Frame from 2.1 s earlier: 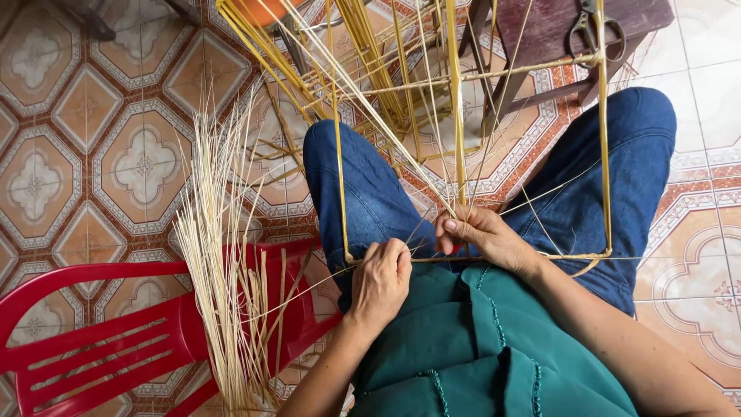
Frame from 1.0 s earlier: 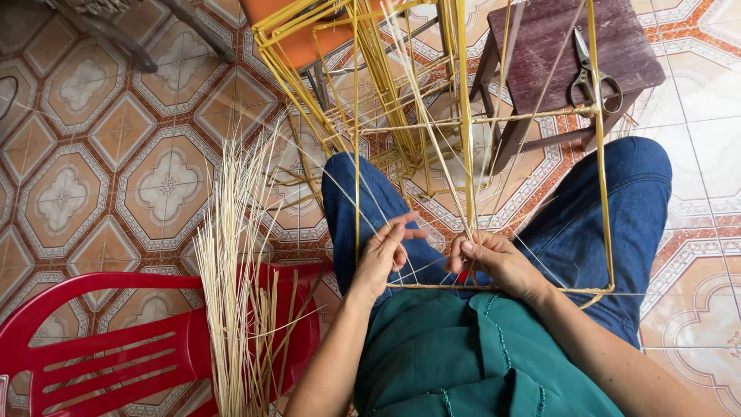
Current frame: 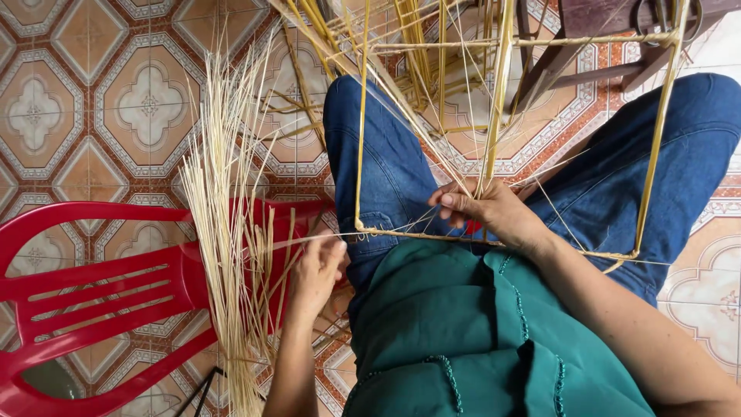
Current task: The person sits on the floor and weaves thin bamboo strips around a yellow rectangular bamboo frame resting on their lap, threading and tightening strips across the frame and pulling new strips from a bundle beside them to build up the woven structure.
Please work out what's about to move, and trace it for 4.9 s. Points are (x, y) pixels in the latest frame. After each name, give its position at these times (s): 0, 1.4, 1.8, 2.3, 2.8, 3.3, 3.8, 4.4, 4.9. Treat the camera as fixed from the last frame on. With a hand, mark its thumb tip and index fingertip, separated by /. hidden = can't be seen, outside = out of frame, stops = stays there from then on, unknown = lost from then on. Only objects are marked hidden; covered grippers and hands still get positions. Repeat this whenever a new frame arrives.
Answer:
yellow rectangular frame with crossbars: (505, 44) (510, 52) (509, 52) (506, 58) (507, 55) (509, 39) (508, 40) (513, 43) (506, 62)
bunch of thin pale bamboo strips: (449, 164) (457, 163) (459, 172) (459, 175) (462, 171) (466, 157) (470, 157) (470, 162) (463, 170)
left hand: (347, 249)/(343, 248) (379, 160)/(388, 158) (398, 146)/(409, 138) (410, 121)/(416, 121) (411, 117)/(416, 119) (363, 197)/(372, 197) (330, 193)/(347, 194) (333, 189)/(348, 187) (381, 156)/(387, 158)
right hand: (446, 199)/(439, 206) (457, 213)/(447, 218) (457, 217)/(448, 221) (457, 219)/(447, 225) (457, 215)/(448, 220) (462, 202)/(454, 207) (463, 199)/(454, 206) (461, 205)/(454, 209) (458, 215)/(448, 220)

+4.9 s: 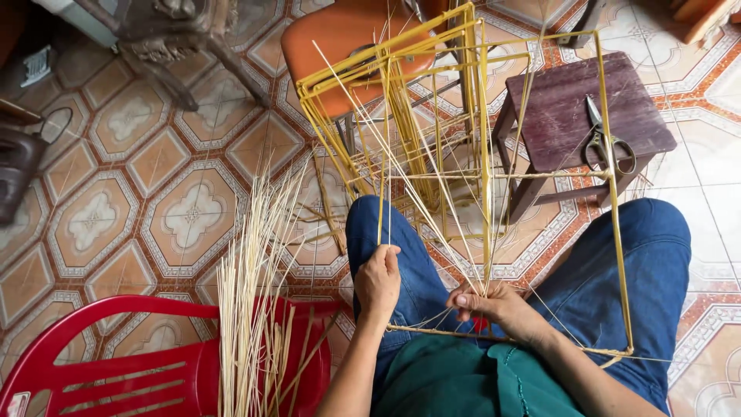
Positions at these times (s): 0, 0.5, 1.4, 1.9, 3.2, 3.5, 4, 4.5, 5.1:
yellow rectangular frame with crossbars: (485, 176) (483, 177) (484, 174) (487, 171) (477, 174) (474, 177) (475, 181) (471, 178) (459, 182)
bunch of thin pale bamboo strips: (461, 259) (462, 262) (468, 265) (471, 239) (458, 246) (466, 244) (465, 249) (460, 246) (455, 233)
left hand: (390, 247)/(395, 250) (393, 249)/(398, 251) (432, 308)/(437, 297) (434, 278)/(441, 277) (476, 278)/(489, 274) (480, 274)/(489, 273) (482, 281)/(478, 290) (479, 272)/(488, 288) (467, 265)/(472, 290)
right hand: (460, 299)/(451, 305) (458, 300)/(449, 305) (460, 296)/(453, 302) (472, 259)/(464, 270) (528, 286)/(524, 275) (498, 283)/(506, 245) (489, 299)/(497, 259) (496, 308)/(495, 278) (602, 283)/(586, 264)

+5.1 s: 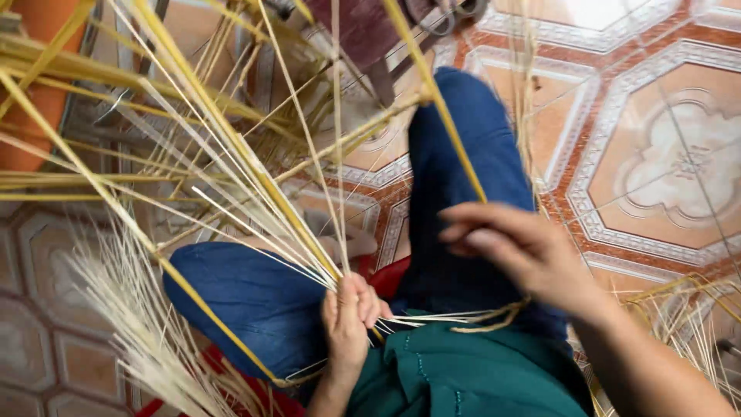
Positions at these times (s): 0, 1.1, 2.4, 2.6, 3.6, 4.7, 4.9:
yellow rectangular frame with crossbars: (266, 183) (186, 184) (186, 130) (186, 124) (189, 180) (188, 192) (195, 186)
bunch of thin pale bamboo strips: (307, 249) (226, 261) (219, 204) (218, 198) (251, 252) (250, 252) (255, 245)
flat tan binding strip: hidden hidden (512, 136) (511, 128) (307, 257) (326, 244) (304, 231)
left hand: (342, 278)/(364, 298) (266, 282)/(292, 292) unknown
right hand: (478, 236)/(453, 216) (331, 194)/(329, 199) (501, 158)/(501, 153) (502, 158)/(501, 142) (326, 294)/(308, 285) (352, 261)/(329, 245) (301, 240)/(300, 237)

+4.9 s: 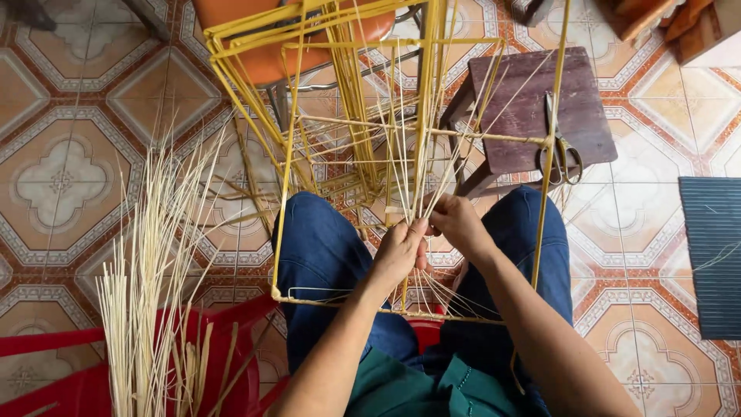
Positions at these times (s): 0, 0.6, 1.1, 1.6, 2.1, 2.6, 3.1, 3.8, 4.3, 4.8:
bunch of thin pale bamboo strips: (413, 191) (414, 195) (416, 193) (427, 165) (433, 155) (430, 182) (429, 176) (432, 183) (426, 163) (431, 164)
flat tan binding strip: (425, 212) (436, 218) (432, 225) (416, 217) (419, 219) (399, 217) (426, 213) (399, 216) (412, 229) (402, 235)
left hand: (422, 219)/(432, 238) (428, 221)/(428, 219) (425, 223)/(426, 244) (425, 226)/(427, 234) (423, 228)/(419, 212) (408, 213)/(419, 209) (415, 209)/(425, 207) (416, 220)/(422, 214) (421, 227)/(420, 229) (416, 220)/(408, 218)
right hand: (428, 214)/(425, 212) (446, 218)/(445, 215) (449, 229)/(451, 222) (412, 214)/(410, 206) (399, 202)/(411, 194) (434, 202)/(415, 213) (449, 219)/(450, 211) (431, 229)/(436, 222) (422, 212)/(412, 203) (419, 215)/(414, 210)

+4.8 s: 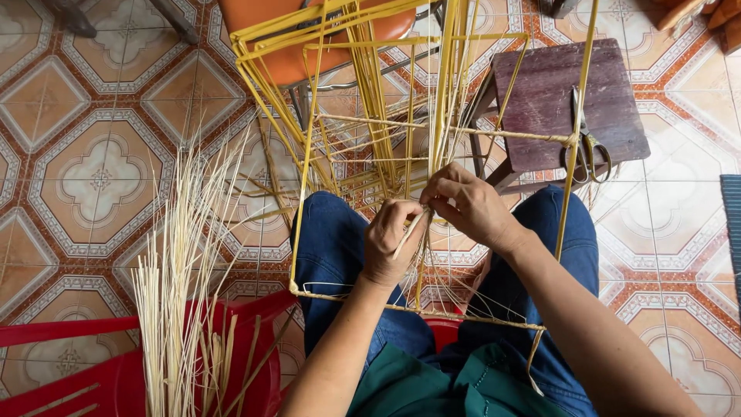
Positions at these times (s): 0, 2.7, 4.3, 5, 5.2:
yellow rectangular frame with crossbars: hidden hidden (423, 144) (404, 168) (404, 175)
left hand: (426, 213)/(417, 211) (444, 91)/(447, 73) (383, 108)/(395, 92) (382, 138)/(390, 126) (382, 150)/(390, 137)

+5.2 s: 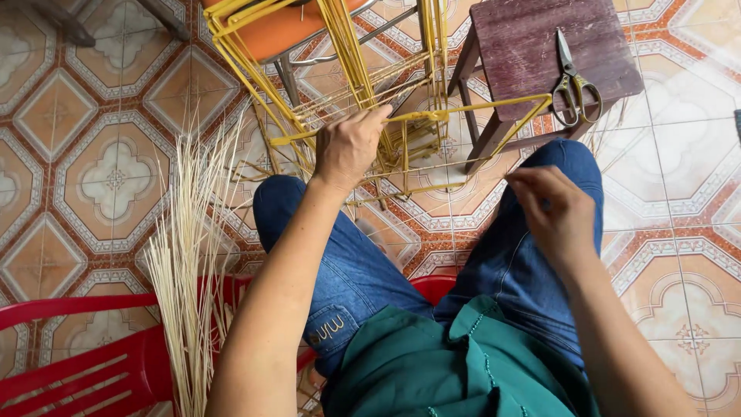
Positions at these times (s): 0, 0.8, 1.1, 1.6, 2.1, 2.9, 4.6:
yellow rectangular frame with crossbars: (405, 141) (449, 208) (456, 223) (463, 221) (455, 234) (485, 190) (467, 210)
short flat tan strip: hidden hidden hidden hidden hidden (236, 338) (124, 296)
left hand: (380, 119)/(387, 105) (417, 212)/(425, 197) (425, 232)/(428, 218) (428, 231)/(429, 226) (425, 264)/(429, 247) (272, 339)/(257, 334) (128, 329)/(141, 321)
right hand: (519, 183)/(515, 174) (467, 210)/(467, 202) (474, 223)/(473, 217) (489, 217)/(488, 215) (490, 234)/(491, 232) (559, 204)/(551, 200) (519, 238)/(512, 214)

